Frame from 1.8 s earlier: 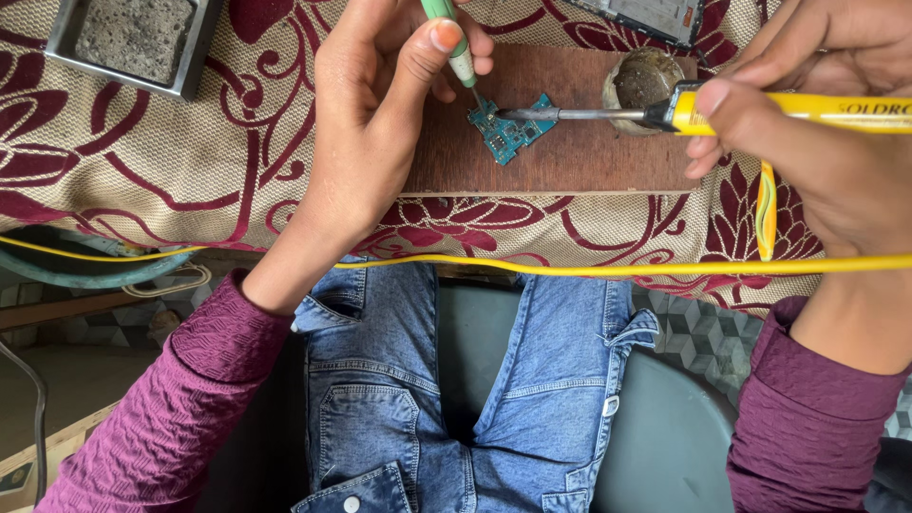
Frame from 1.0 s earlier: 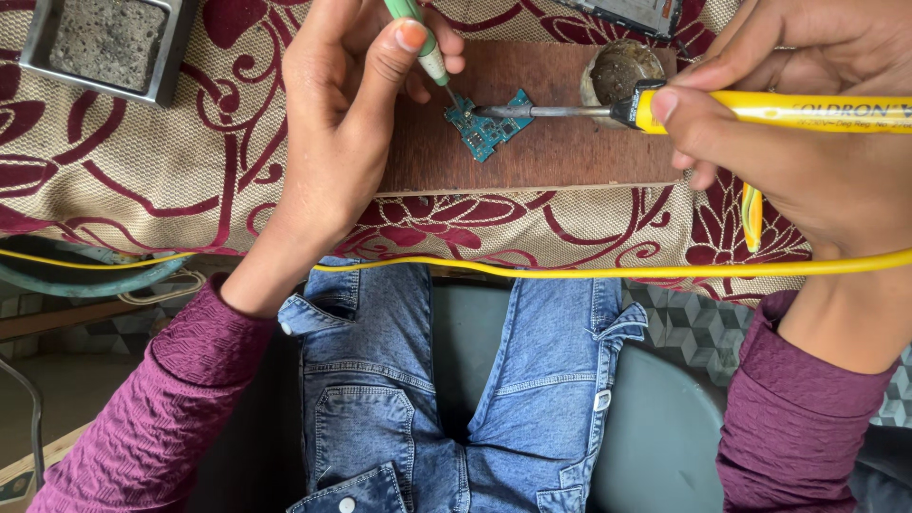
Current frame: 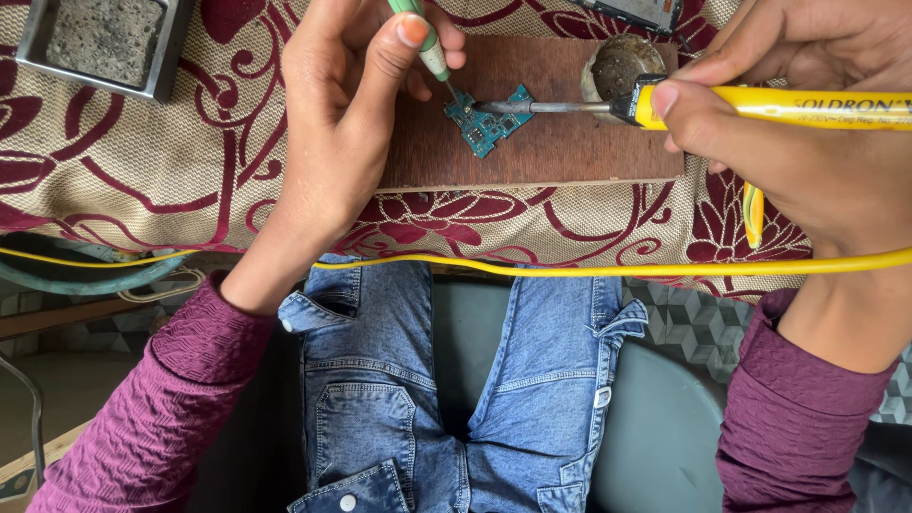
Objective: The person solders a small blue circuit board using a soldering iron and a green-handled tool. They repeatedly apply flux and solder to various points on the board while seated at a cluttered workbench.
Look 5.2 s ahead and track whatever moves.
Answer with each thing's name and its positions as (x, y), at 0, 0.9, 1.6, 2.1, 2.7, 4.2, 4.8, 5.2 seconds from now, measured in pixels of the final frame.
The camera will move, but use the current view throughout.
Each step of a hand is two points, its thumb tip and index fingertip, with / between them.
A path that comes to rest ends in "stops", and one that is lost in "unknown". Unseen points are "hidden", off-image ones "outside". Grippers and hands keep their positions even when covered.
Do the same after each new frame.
yellow soldering iron: (741, 105) (740, 105) (742, 106) (738, 102) (741, 100) (742, 103) (817, 50) (804, 52)
green-handled screwdriver: (428, 43) (408, 48) (513, 213) (501, 220) (423, 202) (391, 184) (398, 189) (397, 189)
left hand: (411, 20)/(422, 16) (376, 13)/outside (506, 276)/(526, 258) (502, 280)/(523, 277) (448, 205)/(456, 199) (412, 184)/(421, 196) (422, 179)/(426, 197) (421, 183)/(425, 201)
right hand: (675, 81)/(697, 91) (666, 87)/(698, 98) (665, 83)/(700, 77) (671, 80)/(698, 79) (673, 85)/(697, 80) (665, 72)/(686, 74) (747, 67)/(731, 78) (744, 62)/(708, 82)

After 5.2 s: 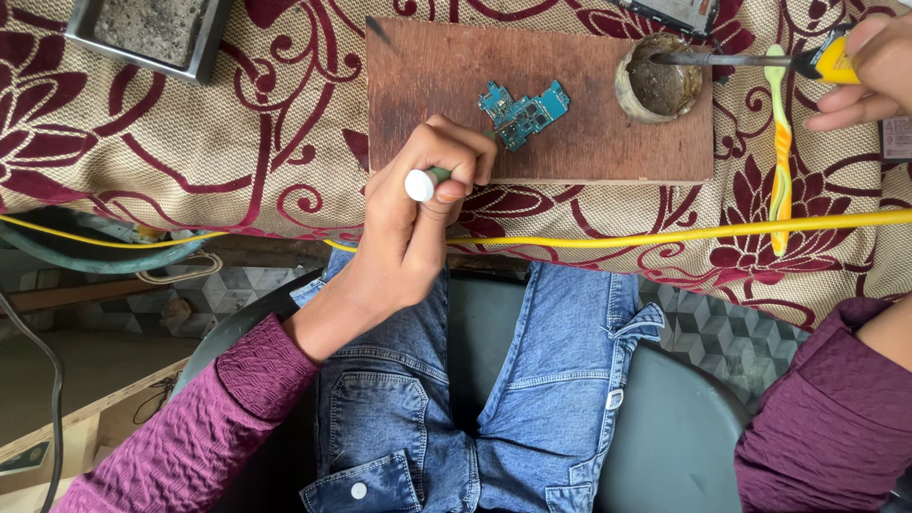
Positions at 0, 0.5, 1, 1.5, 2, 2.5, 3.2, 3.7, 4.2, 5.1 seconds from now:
yellow soldering iron: (841, 60) (880, 47) (790, 113) (772, 122) (747, 135) (750, 135) (750, 132) (750, 132) (754, 131) (837, 76)
right hand: (779, 68)/(739, 87) (763, 91)/(755, 100) (727, 86)/(715, 99) (722, 95)/(715, 95) (683, 99)/(712, 118) (689, 100)/(717, 118) (689, 108)/(696, 119) (690, 111)/(693, 128) (691, 113)/(708, 141) (756, 90)/(751, 97)

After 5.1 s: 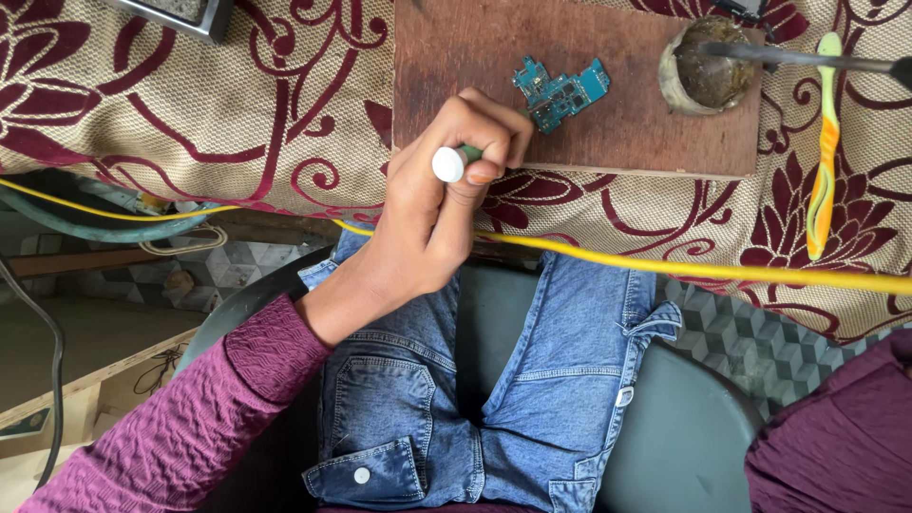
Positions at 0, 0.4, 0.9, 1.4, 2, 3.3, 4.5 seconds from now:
yellow soldering iron: (898, 70) (897, 55) (884, 56) (814, 97) (773, 112) (825, 136) (823, 127)
right hand: (805, 81)/(797, 89) (798, 82)/(784, 92) (799, 74)/(781, 86) (785, 77)/(771, 96) (783, 77)/(772, 104) (751, 140)/(751, 166) (740, 125)/(748, 132)

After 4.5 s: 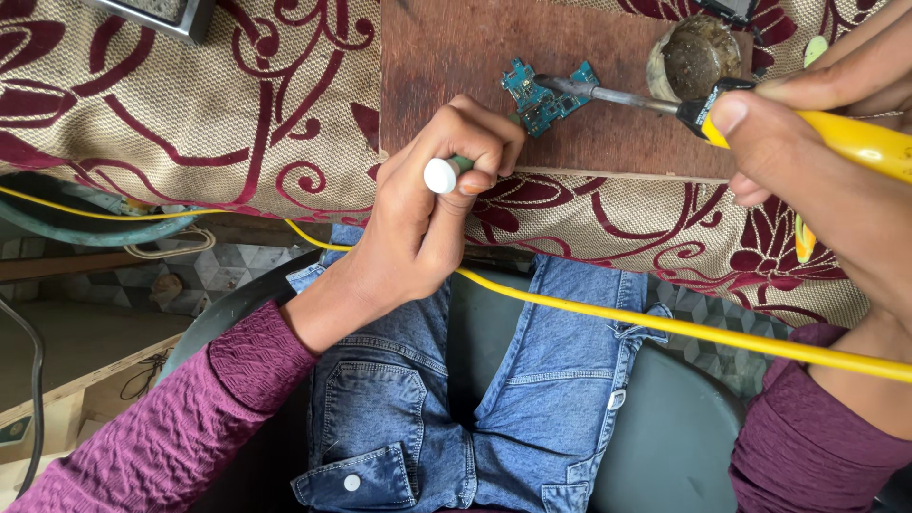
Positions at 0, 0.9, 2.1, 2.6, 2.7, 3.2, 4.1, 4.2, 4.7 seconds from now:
yellow soldering iron: (812, 131) (853, 122) (868, 115) (869, 120) (866, 120) stops
right hand: (730, 129)/(738, 136) (753, 95)/(798, 98) (757, 96)/(789, 100) (753, 103)/(791, 106) stops

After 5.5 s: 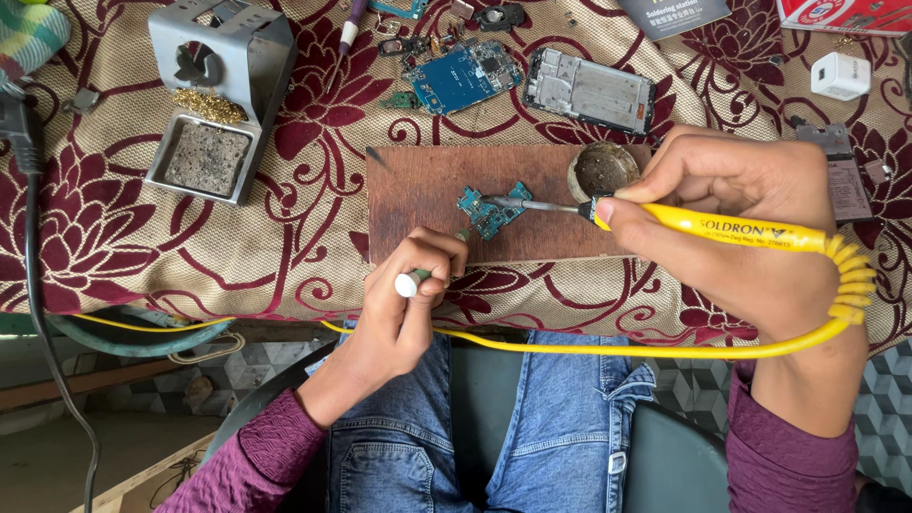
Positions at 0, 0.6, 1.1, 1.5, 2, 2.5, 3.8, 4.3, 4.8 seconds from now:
yellow soldering iron: (677, 219) (681, 220) (677, 225) (673, 221) (672, 223) (667, 225) (674, 231) (826, 176) (787, 176)
green-handled screwdriver: (419, 276) (504, 300) (520, 276) (518, 268) (519, 270) (540, 303) (390, 254) (410, 263) (439, 295)
left hand: (439, 268)/(440, 279) (508, 354)/(505, 358) (526, 343)/(514, 332) (515, 338)/(506, 334) (521, 338)/(512, 330) (539, 361)/(531, 361) (415, 242)/(419, 251) (429, 256)/(430, 257) (464, 293)/(459, 286)
right hand: (612, 215)/(630, 213) (612, 211)/(634, 215) (606, 215)/(628, 219) (607, 214)/(630, 216) (607, 214)/(633, 219) (603, 215)/(630, 221) (609, 221)/(630, 217) (765, 153)/(774, 159) (722, 150)/(753, 158)

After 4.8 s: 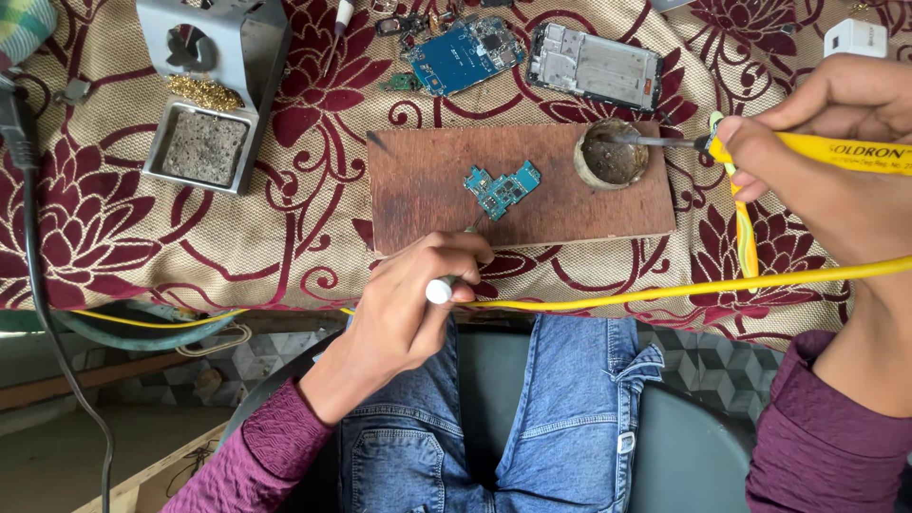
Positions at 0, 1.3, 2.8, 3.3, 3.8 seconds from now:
yellow soldering iron: (805, 148) (727, 212) (697, 221) stops
green-handled screwdriver: (446, 281) (405, 248) (412, 226) (401, 208) (401, 207)
left hand: (472, 277)/(467, 270) (428, 243)/(433, 245) (432, 222)/(441, 232) (422, 206)/(435, 215) (419, 205)/(431, 215)
right hand: (737, 122)/(769, 130) (664, 195)/(688, 201) (633, 201)/(644, 204) (632, 210)/(641, 211) (627, 208)/(643, 210)

